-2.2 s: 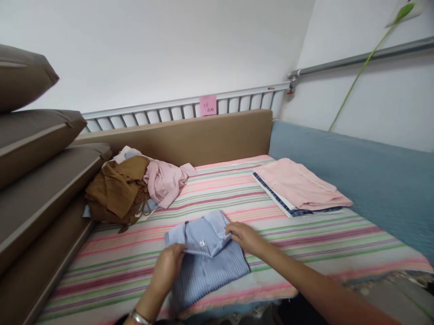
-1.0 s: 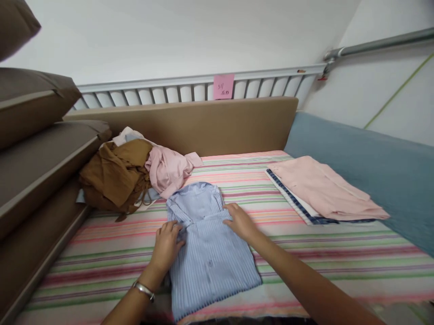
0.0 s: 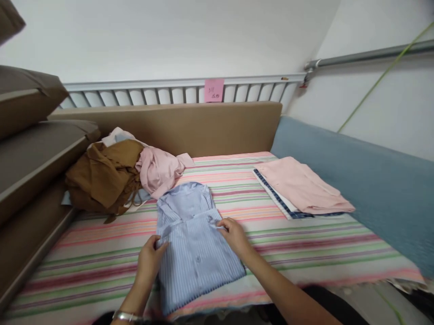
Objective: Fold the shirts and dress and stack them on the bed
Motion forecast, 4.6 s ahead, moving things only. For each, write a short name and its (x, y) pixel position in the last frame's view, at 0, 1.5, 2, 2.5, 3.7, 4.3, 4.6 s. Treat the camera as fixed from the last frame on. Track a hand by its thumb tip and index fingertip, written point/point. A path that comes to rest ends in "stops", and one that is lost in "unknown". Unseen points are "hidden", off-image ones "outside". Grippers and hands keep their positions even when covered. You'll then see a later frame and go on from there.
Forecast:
light blue striped shirt: (197, 246) (201, 245) (199, 246) (199, 247) (189, 221) (190, 223) (188, 217)
left hand: (167, 243)/(164, 241) (177, 248)/(181, 245) (179, 268)/(188, 265) (169, 241)/(159, 231) (163, 195)/(161, 194) (165, 193)/(161, 191) (172, 258)/(179, 236)
right hand: (221, 230)/(217, 229) (218, 222)/(217, 220) (220, 224)/(220, 219) unknown

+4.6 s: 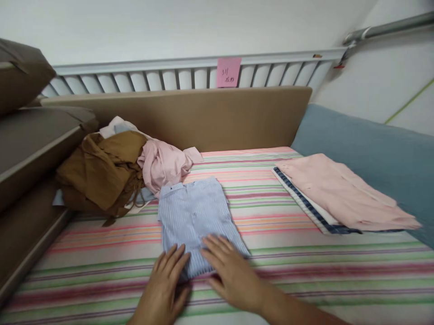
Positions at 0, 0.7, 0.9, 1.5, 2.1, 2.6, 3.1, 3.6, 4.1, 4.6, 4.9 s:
light blue striped shirt: (198, 226) (197, 240) (204, 262) (217, 279) (218, 280) (221, 276) (221, 277) (220, 276) (222, 276) (221, 271) (219, 265)
left hand: (179, 277)/(188, 250) (169, 300)/(191, 284) outside (164, 261)/(160, 263) (159, 256)/(156, 253) (173, 274)/(169, 275) (167, 267)/(167, 263) (168, 270)/(178, 264) (170, 251)/(171, 255) (168, 247)/(158, 230) (168, 247)/(166, 235)
right hand: (210, 272)/(200, 248) (206, 279)/(196, 277) (225, 310)/(208, 304) outside/(227, 324) (240, 235)/(235, 221) (226, 214)/(225, 217) (220, 210)/(222, 210) (221, 206)/(221, 206) (219, 204)/(219, 206) (214, 208)/(215, 202) (211, 211)/(211, 207)

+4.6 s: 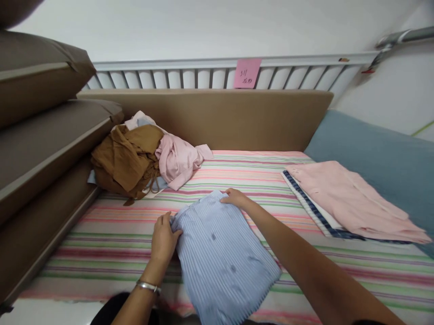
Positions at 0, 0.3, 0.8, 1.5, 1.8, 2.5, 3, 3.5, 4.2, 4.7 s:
light blue striped shirt: (224, 255) (222, 250) (224, 251) (235, 231) (268, 166) (220, 248) (223, 249) (228, 255) (222, 250) (221, 242)
left hand: (179, 229)/(171, 213) (178, 229)/(177, 219) (180, 229)/(182, 220) (199, 199)/(198, 192) (217, 161)/(220, 154) (172, 231)/(183, 227) (217, 306)/(218, 285) (213, 277)/(213, 257) (212, 298)/(217, 284) (228, 294)/(233, 280)
right hand: (221, 201)/(223, 196) (218, 204)/(219, 200) (228, 199)/(225, 197) (254, 182)/(249, 176) (333, 167)/(325, 157) (225, 301)/(220, 301) (267, 320)/(260, 305) (265, 301)/(255, 296) (265, 307)/(258, 302) (248, 282)/(248, 281)

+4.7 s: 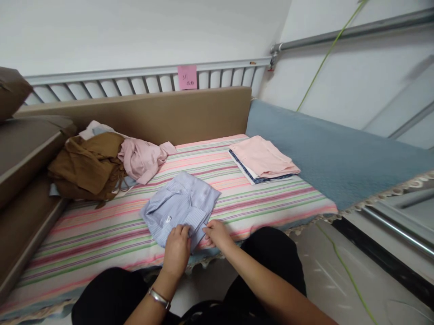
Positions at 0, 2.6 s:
light blue striped shirt: (181, 209) (204, 208)
right hand: (203, 228)/(204, 227) (223, 195)/(222, 195)

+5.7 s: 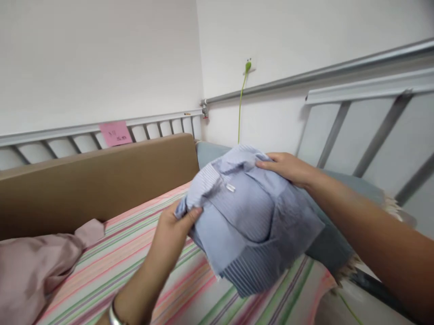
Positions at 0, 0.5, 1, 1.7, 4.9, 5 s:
light blue striped shirt: (250, 217) (222, 221) (217, 217) (221, 218) stops
left hand: (203, 208)/(201, 205) (192, 207)/(189, 207) unknown
right hand: (263, 163)/(262, 162) (224, 189)/(226, 191) (222, 191)/(227, 188) (259, 222)/(248, 215) (157, 321)/(158, 299) outside

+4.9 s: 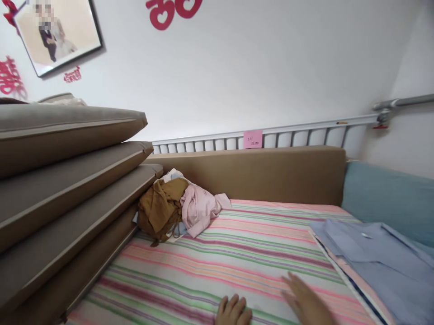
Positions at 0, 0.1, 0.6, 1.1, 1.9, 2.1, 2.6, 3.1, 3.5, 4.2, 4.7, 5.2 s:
pale pink shirt: (201, 208) (201, 208) (201, 208) (198, 209) (222, 254) (228, 266) (243, 298) (244, 290) (224, 308) (209, 291) (206, 296) (200, 291)
left hand: (252, 321)/(251, 312) outside/(251, 313) (196, 250)/(205, 241) (201, 241)/(205, 234) outside outside outside outside outside outside outside/(181, 323) outside
right hand: (287, 290)/(284, 277) (274, 305)/(271, 288) (270, 311)/(265, 293) (274, 313)/(267, 293) outside outside outside outside outside outside outside (242, 321)/(235, 305)

